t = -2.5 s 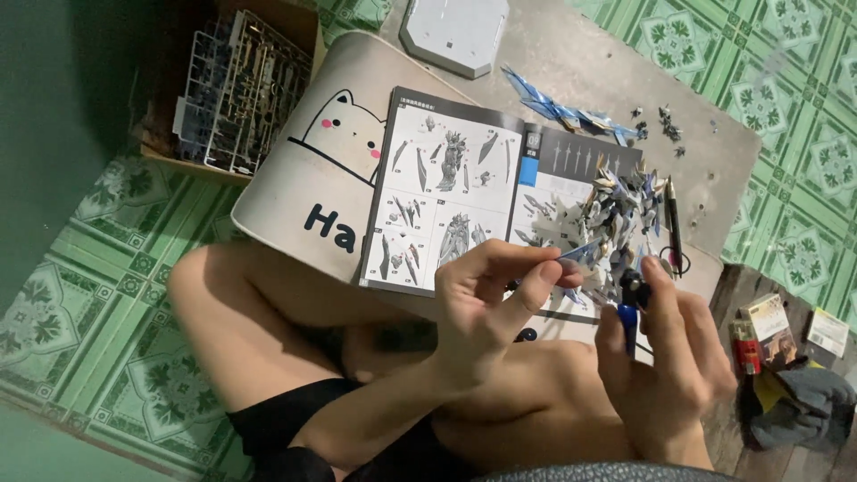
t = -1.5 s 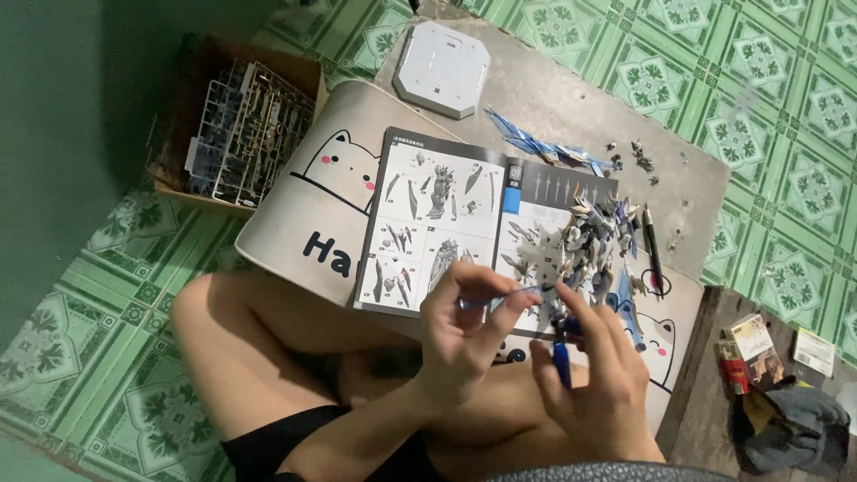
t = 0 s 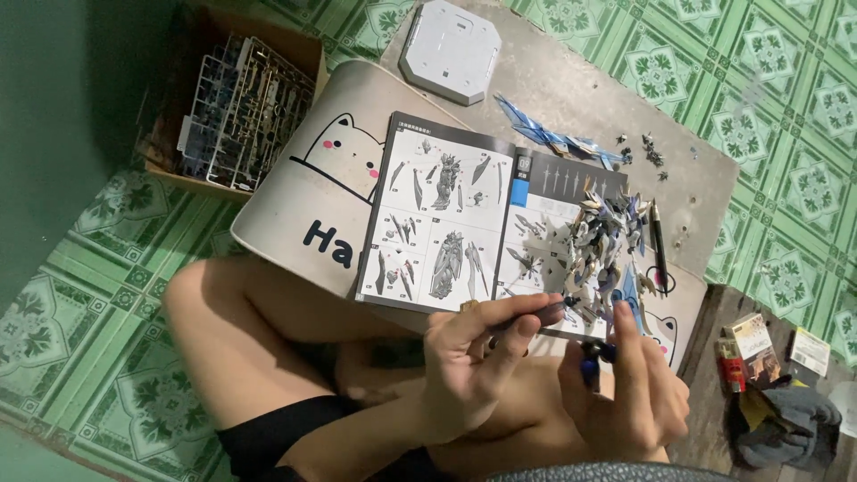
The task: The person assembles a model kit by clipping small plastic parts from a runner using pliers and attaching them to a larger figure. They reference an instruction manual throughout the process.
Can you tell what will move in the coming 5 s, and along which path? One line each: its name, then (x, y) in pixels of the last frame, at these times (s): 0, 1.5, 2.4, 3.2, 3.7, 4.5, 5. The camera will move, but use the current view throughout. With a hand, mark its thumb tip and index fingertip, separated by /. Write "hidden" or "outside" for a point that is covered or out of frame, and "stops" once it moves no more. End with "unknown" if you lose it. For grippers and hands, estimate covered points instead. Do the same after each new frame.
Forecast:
blue-handled nippers: (593, 359) (630, 354) (631, 350) (572, 364) (567, 366) (568, 368) (561, 372)
small translucent blue model part: (542, 313) (570, 327) (546, 331) (528, 341) (528, 342) (527, 340) (522, 337)
left hand: (533, 330)/(545, 302) (545, 346)/(543, 327) (553, 354)/(559, 325) (525, 353)/(534, 323) (525, 349)/(537, 327) (527, 352)/(537, 332) (523, 352)/(529, 327)
right hand: (586, 338)/(631, 305) (595, 337)/(623, 312) (581, 347)/(577, 330) (549, 343)/(559, 298) (548, 348)/(554, 298) (551, 336)/(559, 301) (539, 366)/(544, 314)

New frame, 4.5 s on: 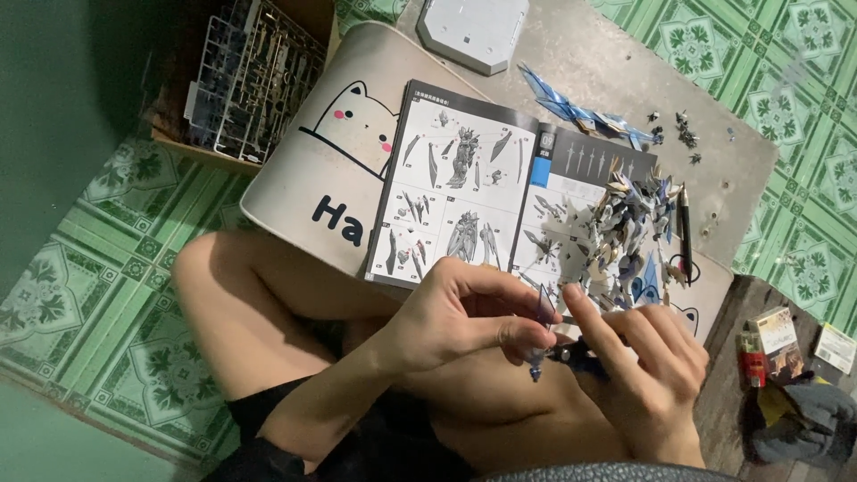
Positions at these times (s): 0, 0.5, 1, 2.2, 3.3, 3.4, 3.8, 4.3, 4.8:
blue-handled nippers: (581, 359) (573, 363) (570, 362) (564, 350) (575, 348) (568, 351) stops
small translucent blue model part: (541, 329) (535, 326) (536, 326) (531, 321) (531, 310) (532, 311) (540, 323) (542, 323) (535, 329)
left hand: (541, 343)/(552, 321) (536, 342)/(543, 316) (536, 342)/(540, 319) (521, 339)/(515, 317) (527, 340)/(507, 323) (527, 338)/(505, 322) (540, 357)/(511, 338) (543, 352)/(513, 340) (541, 348)/(512, 335)
right hand: (564, 326)/(574, 290) (550, 355)/(558, 303) (548, 353)/(559, 301) (556, 346)/(592, 285) (563, 343)/(599, 285) (558, 350)/(593, 288) (559, 342)/(605, 294) (560, 339)/(604, 292) (558, 338)/(599, 290)

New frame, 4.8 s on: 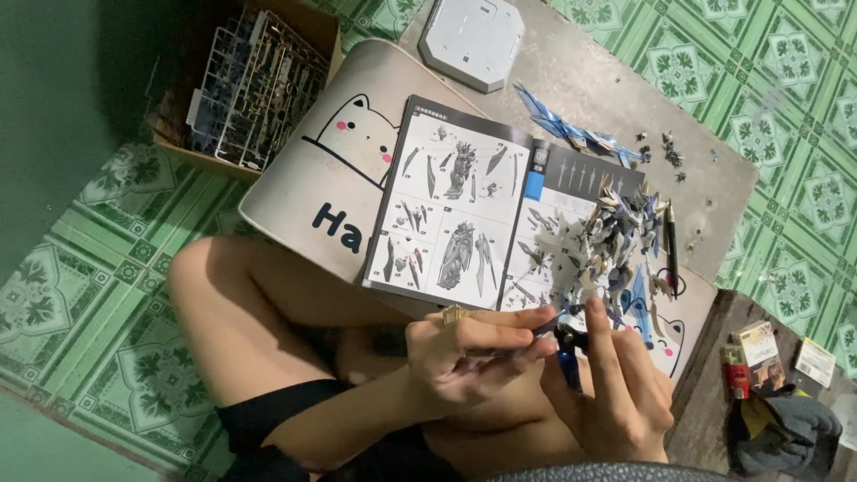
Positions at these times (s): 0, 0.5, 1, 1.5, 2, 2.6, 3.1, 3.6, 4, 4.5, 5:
blue-handled nippers: (569, 357) (594, 364) (606, 377) (581, 375) (572, 368) (575, 368) (567, 363) (568, 364) (568, 368) stops
small translucent blue model part: (538, 335) (520, 330) (511, 339) (513, 345) (509, 363) (509, 357) (504, 359) (510, 359) (506, 358) (513, 356) (521, 363)
left hand: (543, 354)/(516, 340) (530, 349)/(522, 321) (524, 370)/(514, 329) (513, 365)/(529, 264) (503, 364)/(546, 290) (508, 348)/(549, 299) (507, 348)/(551, 302) (514, 350)/(554, 301) (510, 345)/(554, 304) (517, 356)/(551, 298) (521, 365)/(558, 320)
right hand: (558, 345)/(599, 297) (578, 360)/(618, 290) (592, 372)/(613, 304) (563, 367)/(580, 315) (557, 360)/(570, 312) (565, 355)/(587, 315) (558, 349)/(574, 311) (556, 348)/(577, 314) (557, 351)/(574, 318) (555, 356)/(578, 321) (556, 348)/(573, 322)

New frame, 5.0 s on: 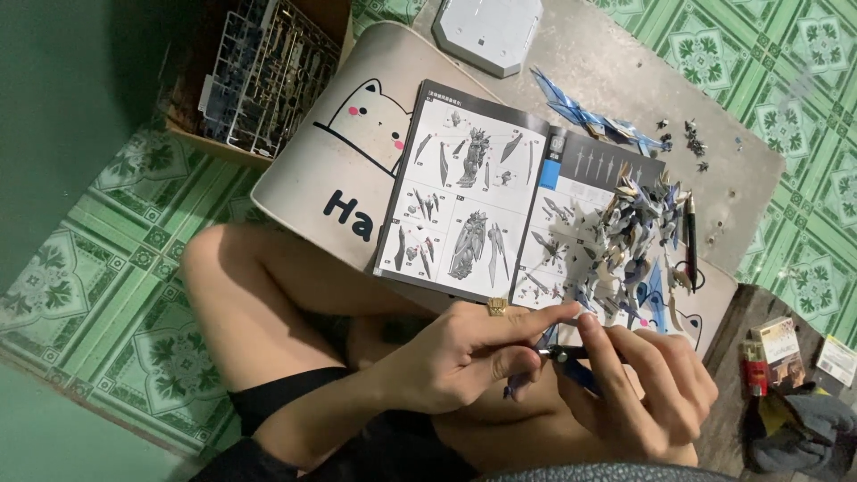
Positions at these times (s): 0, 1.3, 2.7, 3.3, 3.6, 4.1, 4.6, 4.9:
blue-handled nippers: (576, 368) (580, 370) (578, 373) (589, 369) (584, 364) (583, 368) (605, 359) (635, 358)
small translucent blue model part: (533, 357) (528, 336) (536, 357) (531, 350) (531, 352) (529, 355) (527, 355) (544, 321)
left hand: (533, 360)/(573, 315) (524, 349)/(550, 320) (534, 370)/(546, 368) (527, 349)/(558, 331) (528, 346)/(561, 334) (528, 346)/(566, 339) (525, 348)/(560, 336) (538, 337)/(562, 310)
right hand: (568, 343)/(587, 317) (568, 346)/(595, 316) (558, 348)/(594, 326) (569, 350)/(606, 316) (565, 345)/(600, 311) (565, 345)/(602, 314) (588, 335)/(627, 312) (597, 354)/(594, 324)

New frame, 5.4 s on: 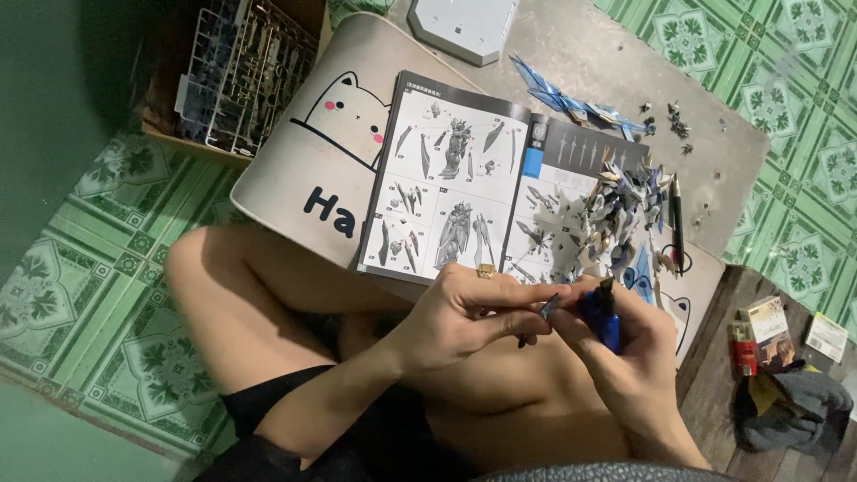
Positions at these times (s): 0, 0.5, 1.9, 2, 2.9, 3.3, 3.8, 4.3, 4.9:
blue-handled nippers: (604, 316) (606, 325) (567, 348) (622, 345) (673, 303) (711, 334) stops
small translucent blue model part: (544, 312) (527, 304) (509, 309) (487, 285) (484, 245) (510, 289) (530, 351) (536, 337) (550, 192)
white and blue robot model figure: (623, 217) (623, 217) (623, 217) (623, 217) (623, 217) (623, 217) (623, 217) (623, 217) (604, 226)
left hand: (536, 330)/(561, 294) (527, 319)/(536, 278) (510, 323)/(527, 284) (484, 293)/(499, 261) (475, 256)/(482, 228) (497, 300)/(526, 279) (487, 360)/(542, 351) (498, 344)/(548, 341) (577, 201)/(566, 188)
right hand: (559, 323)/(560, 306) (578, 318)/(571, 296) (549, 319)/(559, 298) (601, 301)/(620, 284) (655, 296)/(673, 276) (665, 326)/(668, 287) (563, 376)/(554, 363) (572, 384)/(578, 363) (642, 218)/(640, 202)

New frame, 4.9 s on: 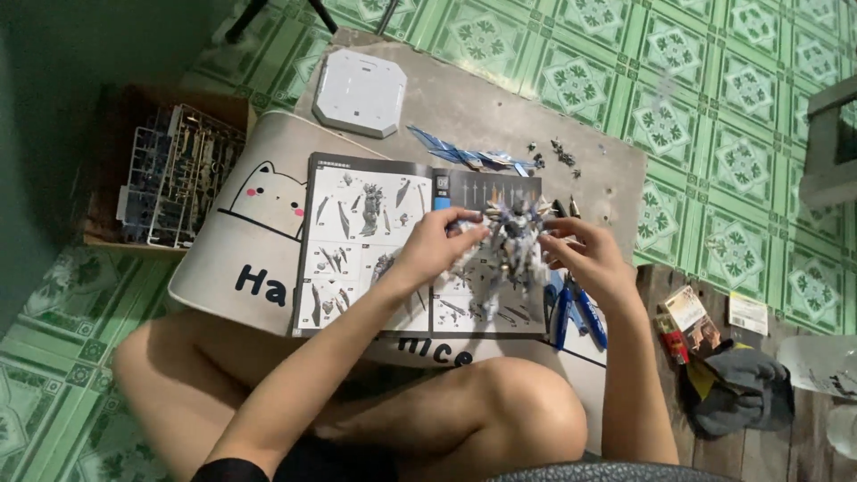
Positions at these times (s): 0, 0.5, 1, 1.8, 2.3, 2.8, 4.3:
white and blue robot model figure: (513, 249) (499, 247) (483, 257) (486, 258) stops
left hand: (485, 232)/(478, 222) (470, 243)/(472, 229) (450, 260)/(449, 246) (456, 263)/(462, 252) (462, 272)/(472, 246) (465, 271)/(473, 256) (458, 255)/(473, 236)
right hand: (541, 237)/(543, 223) (523, 258)/(521, 249) (503, 280)/(516, 240) (514, 276)/(516, 248) (503, 285)/(518, 242) (497, 282)/(518, 241) (493, 280)/(518, 236)

